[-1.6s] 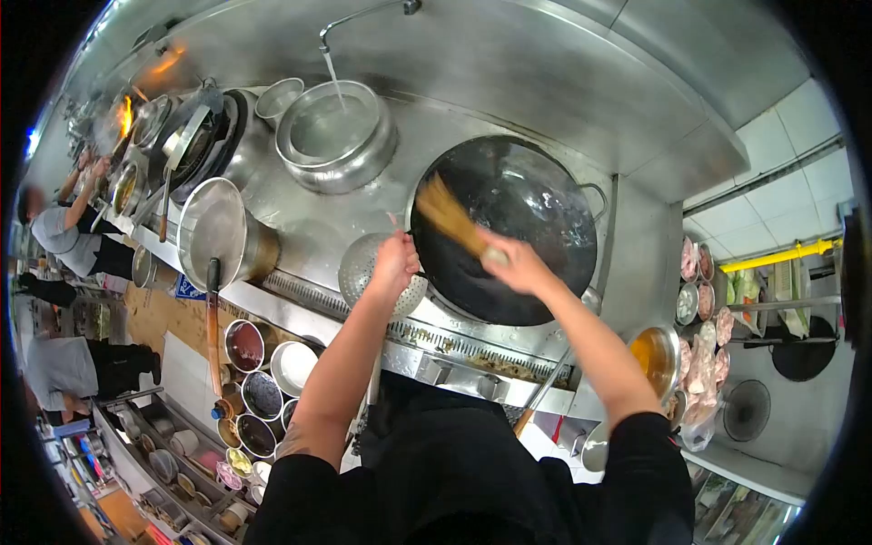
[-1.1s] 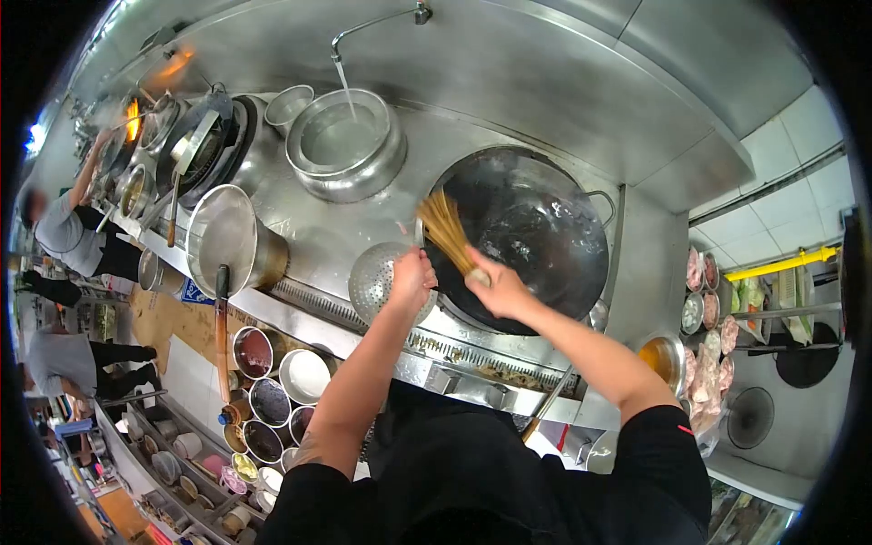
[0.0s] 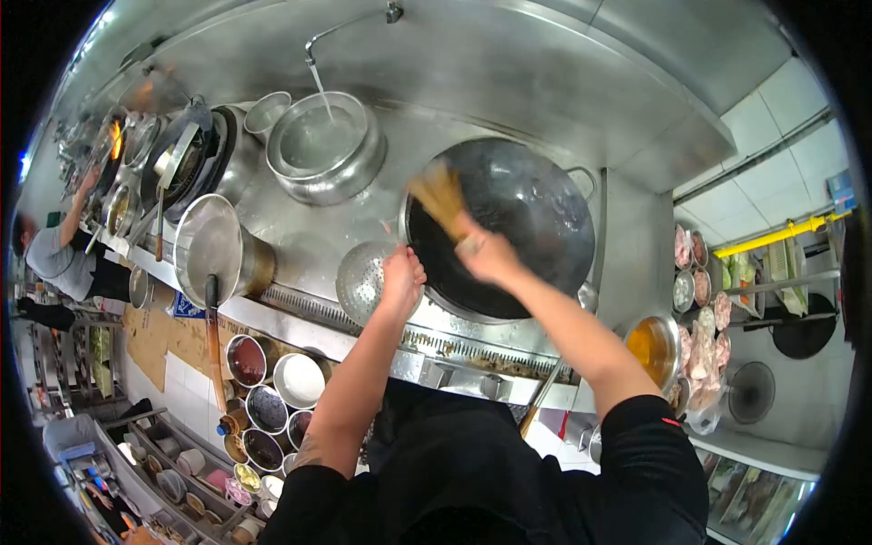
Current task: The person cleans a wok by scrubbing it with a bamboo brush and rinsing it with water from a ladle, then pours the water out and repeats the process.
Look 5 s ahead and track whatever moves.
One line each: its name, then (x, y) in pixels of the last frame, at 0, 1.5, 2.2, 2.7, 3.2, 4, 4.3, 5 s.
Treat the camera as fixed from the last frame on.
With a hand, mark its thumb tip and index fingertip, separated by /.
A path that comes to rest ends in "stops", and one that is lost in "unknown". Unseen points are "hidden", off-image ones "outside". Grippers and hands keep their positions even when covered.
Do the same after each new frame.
bamboo wok brush: (448, 208) (526, 233) (547, 299) (529, 313) (553, 232) (563, 245) (575, 277) (526, 260)
left hand: (402, 242)/(410, 252) (408, 255)/(400, 255) (467, 321)/(455, 320) (468, 321)/(457, 320) (470, 320)/(458, 321) (473, 316)/(459, 318) (474, 317)/(461, 320) (427, 287)/(440, 295)
right hand: (473, 237)/(478, 211) (543, 272)/(535, 240) (569, 335)/(556, 307) (560, 354)/(545, 325) (572, 266)/(562, 246) (590, 280)/(575, 257) (592, 307)/(582, 292) (542, 297)/(541, 272)

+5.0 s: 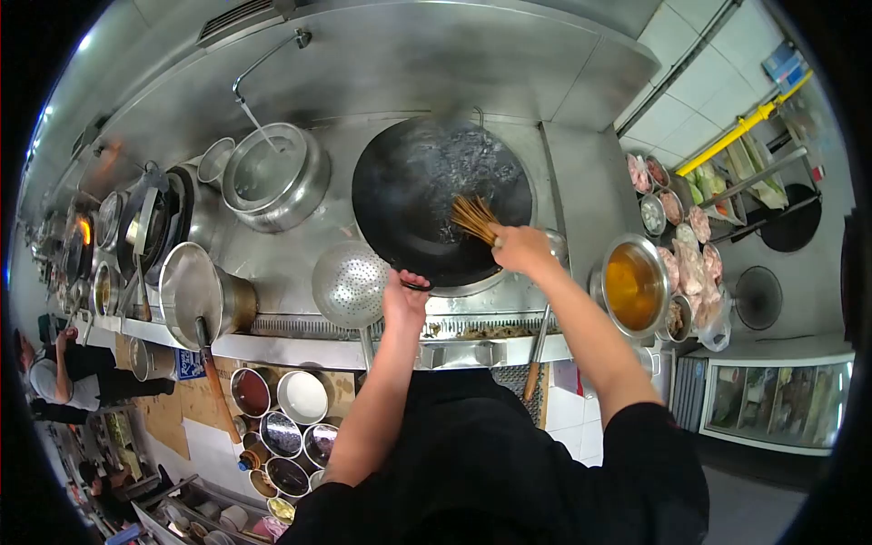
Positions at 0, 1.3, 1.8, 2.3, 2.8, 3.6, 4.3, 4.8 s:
black two-handled wok: (441, 202) (466, 196) (504, 193) (484, 199) (451, 199) stops
bamboo wok brush: (480, 222) (466, 262) (472, 278) (534, 298) (531, 333) (520, 322) stops
long steel ladle with wooden grip: (546, 317) (546, 317) (546, 317) (546, 317) (546, 317) (550, 309) (310, 200) (266, 202)
left hand: (390, 270)/(404, 273) (402, 250)/(413, 272) (451, 267)/(457, 293) (408, 260)/(414, 279) (406, 269)/(406, 279) (412, 349)/(419, 352) (371, 375)/(377, 377) (328, 405)/(338, 406)
right hand: (501, 249)/(494, 227) (478, 302)/(486, 272) (483, 317)/(485, 286) (534, 352)/(553, 319) (524, 375)/(541, 354) (531, 369)/(539, 362) (334, 236)/(333, 220) (275, 196)/(272, 204)

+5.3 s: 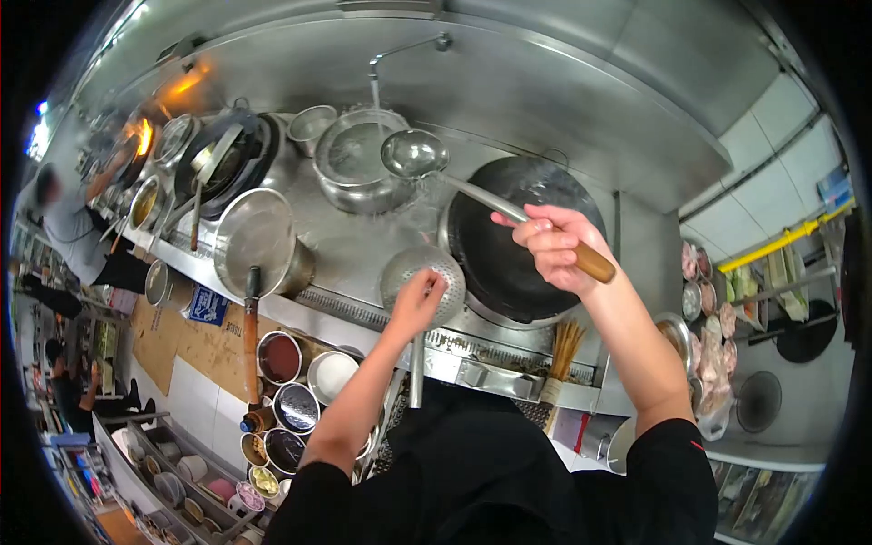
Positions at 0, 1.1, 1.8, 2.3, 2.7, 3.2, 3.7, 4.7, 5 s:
bamboo wok brush: (561, 361) (561, 361) (561, 361) (562, 356) (576, 368) (558, 251) (583, 305) (605, 266) (551, 251)
long steel ladle with wooden grip: (488, 199) (640, 305) (601, 354) (592, 367) stops
left hand: (442, 281)/(439, 283) (567, 222)/(569, 228) (528, 310)/(526, 310) (523, 326)/(524, 321) (523, 325)/(522, 321) (533, 329)/(531, 327) (532, 326)/(530, 328) (530, 319)/(524, 322) (532, 318)/(525, 322)
right hand: (534, 206)/(507, 217) (637, 374)/(639, 344) (570, 405)/(592, 389) (547, 380)/(574, 364) (568, 392)/(582, 373) (561, 279)/(569, 258) (598, 327)/(591, 308) (620, 295)/(615, 272) (560, 285)/(561, 261)

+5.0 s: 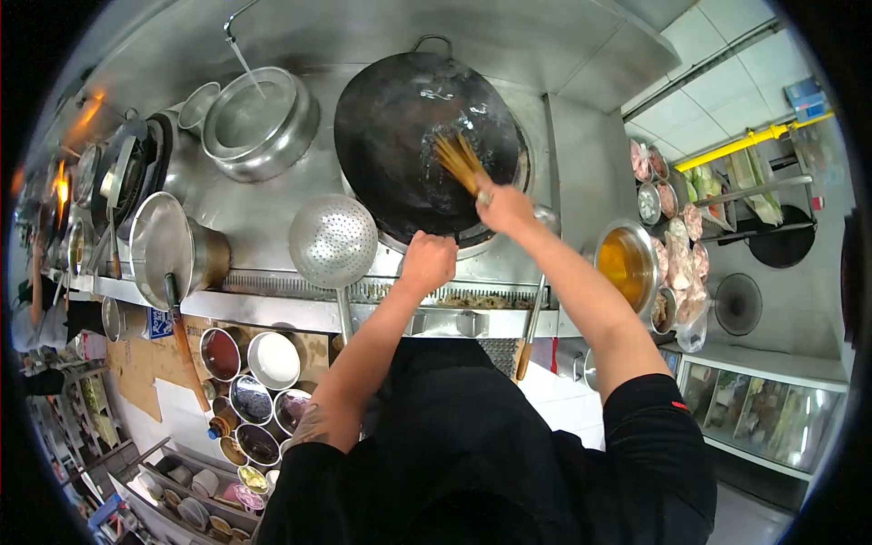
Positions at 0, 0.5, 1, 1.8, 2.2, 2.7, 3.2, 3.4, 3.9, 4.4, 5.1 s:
black two-handled wok: (428, 149) (428, 150) (427, 150) (429, 148) (436, 148) (438, 154) (438, 154) (439, 154) (437, 151) (452, 160) (450, 157)
bamboo wok brush: (466, 169) (477, 229) (511, 194) (551, 156) (466, 188) (446, 224) (448, 217) (467, 203) (478, 193) (422, 151) (416, 132)
left hand: (455, 249)/(447, 255) (458, 248)/(450, 252) (457, 250)/(450, 255) (456, 250)/(448, 254) (447, 255)/(442, 258) (433, 265)/(445, 246) (431, 273)/(443, 249) (431, 271)/(444, 246) (455, 248)/(443, 252) (427, 251)/(408, 256) (448, 258)/(431, 263)
right hand: (481, 206)/(479, 178) (516, 247)/(503, 222) (547, 232)/(533, 212) (566, 185)/(554, 164) (478, 220)/(480, 197) (484, 247)/(467, 222) (488, 246)/(472, 224) (499, 237)/(483, 216) (491, 225)/(486, 199) (453, 190)/(436, 164) (442, 167)/(437, 141)

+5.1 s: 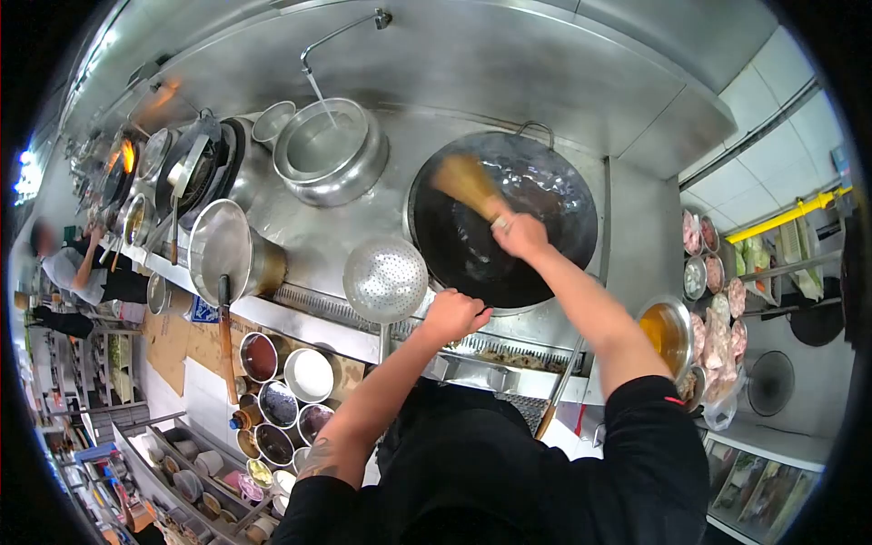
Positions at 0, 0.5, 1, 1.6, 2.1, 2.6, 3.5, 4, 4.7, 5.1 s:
bamboo wok brush: (476, 192) (487, 177) (512, 234) (507, 193) (498, 182) (454, 204) (468, 190) (479, 222) (566, 228) (564, 231)
left hand: (489, 317)/(472, 319) (513, 315)/(498, 322) (527, 320)/(512, 323) (528, 328)/(517, 329) (526, 332)/(519, 329) (525, 326)/(517, 326) (514, 323)/(508, 323) (496, 321)/(484, 323) (518, 321)/(504, 327) (517, 322)/(505, 326)
right hand: (497, 227)/(496, 200) (500, 216)/(502, 190) (537, 261)/(534, 233) (504, 227)/(516, 207) (489, 200)/(509, 184) (464, 203)/(478, 189) (462, 198)/(464, 200) (493, 262)/(495, 231) (579, 263)/(577, 245) (585, 272)/(580, 254)

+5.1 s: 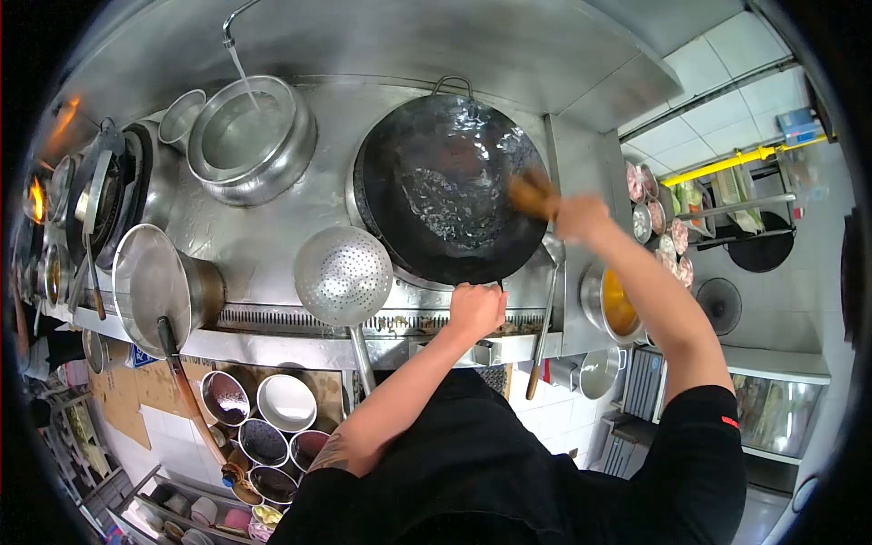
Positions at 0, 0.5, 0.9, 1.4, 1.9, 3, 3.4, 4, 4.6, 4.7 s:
bamboo wok brush: (538, 199) (543, 194) (516, 220) (517, 233) (464, 251) (483, 246) (475, 242) (479, 168) (424, 175) (421, 222)
left hand: (505, 297)/(492, 303) (504, 298)/(491, 304) (502, 298)/(489, 305) (487, 296)/(479, 304) (436, 287)/(412, 286) (408, 271)/(422, 277) stops
right hand: (567, 238)/(556, 219) (563, 239)/(552, 226) (548, 250)/(536, 236) (553, 263)/(534, 237) (507, 280)/(483, 249) (509, 274)/(496, 250) (504, 265)/(489, 238) (502, 202)/(494, 177) (450, 215)/(442, 185) (454, 262)/(437, 229)

